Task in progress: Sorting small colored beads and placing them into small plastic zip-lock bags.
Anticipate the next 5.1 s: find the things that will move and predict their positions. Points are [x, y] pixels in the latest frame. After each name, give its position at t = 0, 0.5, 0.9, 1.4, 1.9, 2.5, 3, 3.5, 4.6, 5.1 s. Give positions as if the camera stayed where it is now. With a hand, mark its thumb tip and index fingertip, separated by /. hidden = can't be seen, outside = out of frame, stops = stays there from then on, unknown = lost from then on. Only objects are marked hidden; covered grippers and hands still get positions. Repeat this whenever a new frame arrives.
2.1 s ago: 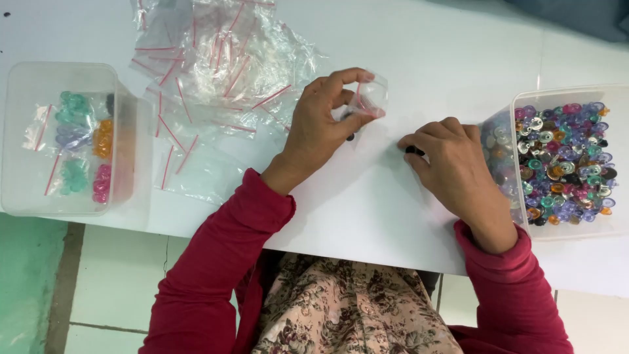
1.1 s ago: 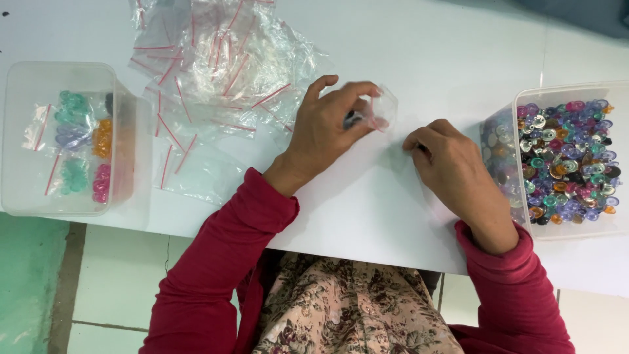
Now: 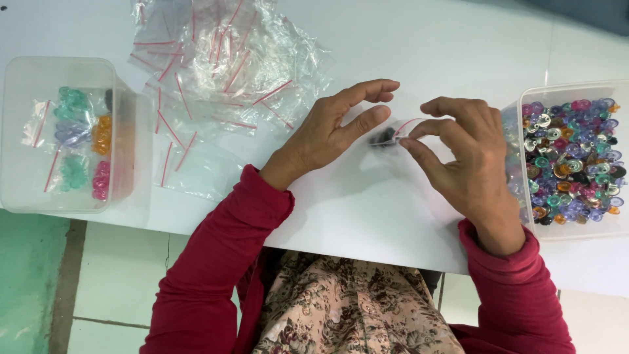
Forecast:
small clear zip-lock bag with black beads: [401, 133] [412, 131] [406, 93] [420, 93] [425, 103] [422, 130] [414, 135] [421, 102] [414, 108] [409, 110]
left hand: [384, 113]/[398, 86] [391, 146]/[400, 134] [382, 110]/[388, 105] [397, 134]/[398, 113] [396, 144]/[396, 132] [397, 152]/[396, 150] [397, 159]/[393, 160] [405, 134]/[404, 128] [389, 117]/[377, 128] [395, 129]/[386, 131]
right hand: [403, 138]/[417, 133] [421, 121]/[431, 119] [393, 129]/[412, 96] [401, 124]/[406, 127] [422, 113]/[419, 122] [394, 132]/[401, 129] [386, 138]/[396, 142] [403, 121]/[406, 120] [412, 119]/[413, 132] [399, 126]/[405, 128]

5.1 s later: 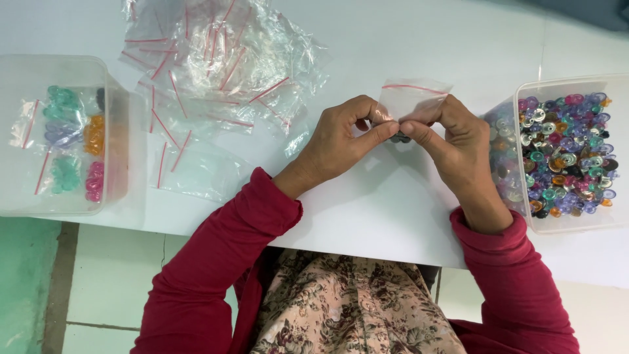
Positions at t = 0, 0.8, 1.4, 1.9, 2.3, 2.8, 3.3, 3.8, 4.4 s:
small clear zip-lock bag with black beads: [410, 108] [417, 122] [414, 136] [416, 110] [419, 110] [412, 100] [415, 106] [418, 113] [428, 125]
left hand: [397, 127]/[387, 129] [402, 144]/[389, 145] [405, 154]/[394, 161] [400, 125]/[401, 123] [400, 127]/[398, 111] [401, 123]/[399, 121] [402, 131]/[398, 128] [403, 136]/[399, 131] [407, 147]/[403, 144]
right hand: [400, 124]/[406, 126] [395, 128]/[397, 133] [396, 129]/[404, 127] [416, 114]/[420, 114] [415, 112]/[420, 113] [414, 114]/[417, 117] [428, 108]/[429, 114] [418, 113]/[420, 107] [411, 119]/[416, 116]

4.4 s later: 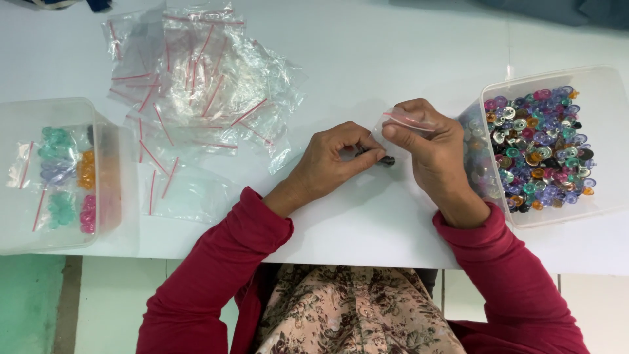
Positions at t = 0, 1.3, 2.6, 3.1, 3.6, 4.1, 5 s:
small clear zip-lock bag with black beads: [400, 133] [370, 110] [370, 128] [369, 133] [374, 130] [371, 133] [375, 142]
left hand: [382, 156]/[378, 152] [369, 133]/[363, 137] [373, 134]/[369, 140] [358, 119]/[361, 115] [360, 119]/[359, 117] [358, 121]/[354, 119] [369, 135]/[368, 135]
right hand: [383, 128]/[388, 125] [382, 122]/[378, 128] [388, 122]/[388, 126] [383, 127]/[383, 127] [399, 117]/[393, 116] [399, 118]/[396, 118] [379, 136]/[376, 135]

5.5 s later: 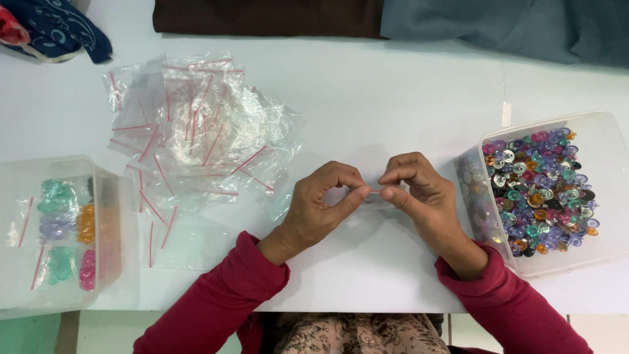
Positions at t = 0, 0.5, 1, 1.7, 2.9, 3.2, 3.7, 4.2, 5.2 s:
small clear zip-lock bag with black beads: [376, 197] [374, 194] [372, 190] [261, 239] [69, 199] stops
left hand: [367, 190]/[363, 190] [350, 182]/[354, 179] [348, 175]/[348, 176] [185, 276]/[183, 275] [42, 196]/[18, 199] [70, 213]/[57, 207] [421, 204]/[391, 192] [477, 196]/[481, 175] [507, 227]/[533, 163]
right hand: [382, 190]/[381, 180] [350, 215]/[352, 207] [351, 212]/[356, 204] [299, 227]/[299, 197] [71, 187]/[66, 179] [194, 120]/[187, 103] [582, 182]/[576, 155] [546, 212]/[557, 156] [557, 222]/[551, 182]

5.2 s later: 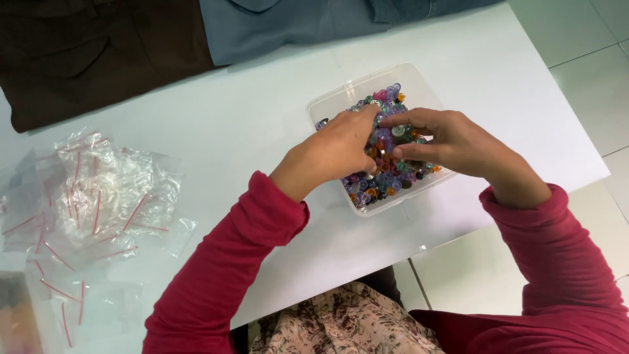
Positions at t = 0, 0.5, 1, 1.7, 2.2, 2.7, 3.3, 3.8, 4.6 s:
translucent purple bead: hidden hidden hidden hidden hidden hidden hidden [254, 182] [256, 162]
translucent purple bead: hidden hidden hidden hidden hidden hidden hidden [269, 180] [284, 172]
left hand: [370, 176]/[372, 116] [358, 175]/[351, 127] [381, 162]/[375, 108] [362, 147]/[397, 118] [347, 135]/[371, 128] [345, 160]/[377, 131] [325, 161]/[325, 108] [257, 185]/[249, 139] [363, 176]/[376, 170]
right hand: [393, 156]/[385, 126] [414, 134]/[392, 117] [411, 134]/[383, 103] [405, 132]/[382, 99] [392, 139]/[378, 135] [378, 162]/[364, 153] [332, 152]/[324, 144] [270, 180]/[263, 175] [395, 175]/[388, 165]

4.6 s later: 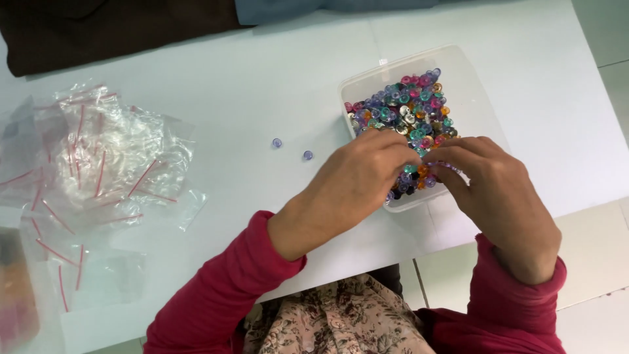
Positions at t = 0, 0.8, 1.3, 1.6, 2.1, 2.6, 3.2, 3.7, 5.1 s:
translucent purple bead: hidden hidden [321, 155] [263, 149] [274, 154] [277, 134] [277, 134] [277, 134] hidden
translucent purple bead: hidden hidden hidden hidden hidden hidden hidden [397, 134] [281, 147]
left hand: [400, 167]/[417, 163] [403, 171]/[412, 163] [330, 162]/[326, 143] [270, 150]/[268, 140] [281, 156]/[280, 131] [397, 158]/[403, 155] [381, 164]/[386, 162] [386, 158]/[393, 153] [283, 157]/[284, 142]
right hand: [432, 169]/[426, 158] [436, 157]/[426, 139] [364, 168]/[354, 155] [309, 153]/[298, 146] [309, 159]/[294, 147] [437, 153]/[432, 140] [424, 153]/[414, 139] [431, 140]/[421, 125] [317, 164]/[307, 153]

